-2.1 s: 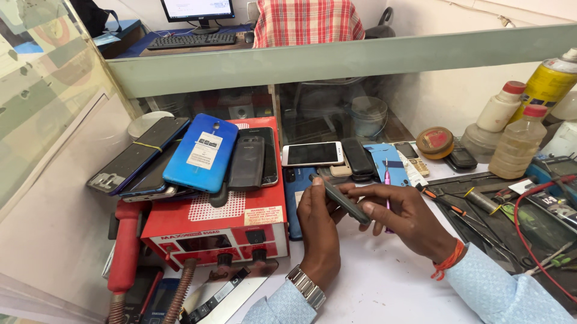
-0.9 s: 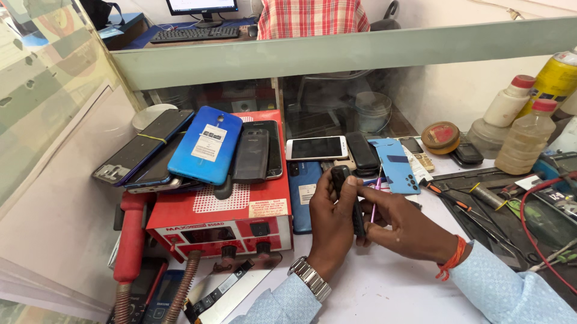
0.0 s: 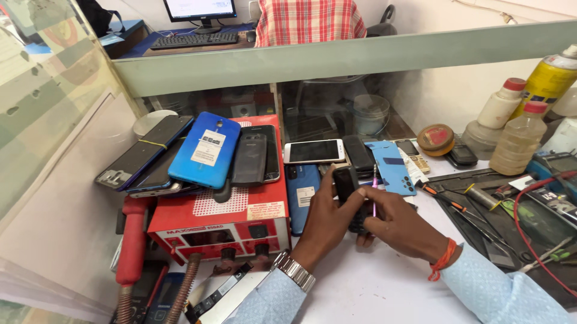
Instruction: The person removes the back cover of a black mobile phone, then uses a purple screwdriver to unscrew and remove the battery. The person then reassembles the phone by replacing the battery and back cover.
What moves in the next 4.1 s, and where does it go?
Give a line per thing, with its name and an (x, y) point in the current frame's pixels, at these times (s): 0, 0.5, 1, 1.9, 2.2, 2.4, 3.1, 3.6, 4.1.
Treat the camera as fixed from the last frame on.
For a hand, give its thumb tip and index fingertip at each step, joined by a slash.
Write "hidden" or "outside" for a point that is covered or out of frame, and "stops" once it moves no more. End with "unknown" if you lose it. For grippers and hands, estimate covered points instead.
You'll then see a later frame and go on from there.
black keypad mobile phone: (352, 198) (326, 190) (339, 196) (322, 189) stops
purple screwdriver: (375, 193) (356, 212) stops
black phone back cover: (408, 209) hidden hidden (400, 211) (392, 193) (376, 189) (369, 210) (370, 215) (371, 216)
left hand: (359, 190)/(343, 168) (323, 176)/(324, 171) (342, 183)/(327, 158) (319, 177)/(301, 161) (322, 177)/(303, 162) (326, 177)/(305, 162) (328, 178)/(306, 164) (332, 181)/(307, 164) (332, 181)/(306, 165)
right hand: (364, 221)/(345, 209) (369, 216)/(361, 199) (358, 222)/(339, 199) (393, 232)/(414, 200) (381, 208)/(390, 202) (370, 196)/(375, 185) (359, 212)/(362, 201) (358, 214)/(358, 204) (358, 215)/(358, 207)

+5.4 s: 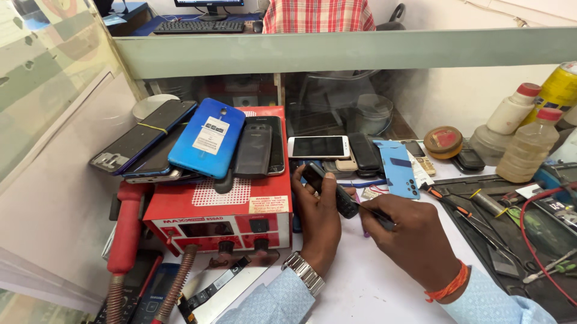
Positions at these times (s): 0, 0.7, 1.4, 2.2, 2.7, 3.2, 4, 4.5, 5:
black keypad mobile phone: (330, 190) (330, 194) (327, 190) (340, 189) (328, 183) (341, 184) (336, 185) (324, 185) (329, 183)
black phone back cover: (379, 215) (371, 218) (362, 211) (358, 230) (363, 215) (360, 218) (363, 214) (365, 204) (366, 198)
left hand: (330, 176)/(311, 165) (334, 182)/(311, 168) (321, 174)/(309, 169) (348, 182)/(321, 153) (340, 175)/(306, 152) (352, 180)/(322, 150) (350, 177)/(319, 152) (333, 167)/(309, 156) (340, 169)/(308, 155)
right hand: (363, 213)/(365, 205) (360, 219)/(365, 216) (357, 222)/(366, 215) (349, 230)/(356, 230) (350, 217)/(357, 210) (357, 229)/(363, 228) (356, 212)/(359, 212) (356, 210)/(361, 203) (361, 203)/(369, 199)

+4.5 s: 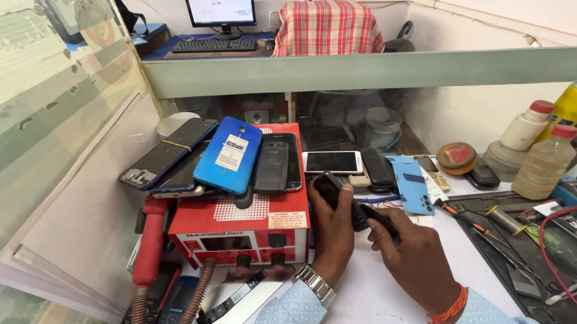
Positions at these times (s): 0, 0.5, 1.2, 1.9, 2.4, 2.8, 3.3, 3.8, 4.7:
black keypad mobile phone: (340, 202) (344, 200) (346, 192) (348, 190) (346, 198) (342, 200) (346, 198) (345, 201) (349, 205)
black phone back cover: (380, 221) (381, 215) (382, 210) (390, 219) (379, 220) (385, 218) (393, 213) (386, 220) hidden
left hand: (348, 184)/(324, 172) (355, 185)/(323, 172) (375, 206)/(353, 189) (377, 207)/(340, 167) (346, 180)/(357, 193) (350, 189)/(354, 188) (360, 190)/(334, 177) (349, 192)/(313, 178) (337, 186)/(336, 171)
right hand: (371, 226)/(376, 219) (376, 220)/(384, 216) (380, 217)/(382, 212) (394, 224)/(390, 206) (378, 222)/(382, 207) (369, 224)/(364, 204) (380, 215)/(374, 197) (386, 223)/(387, 213) (379, 237)/(383, 192)

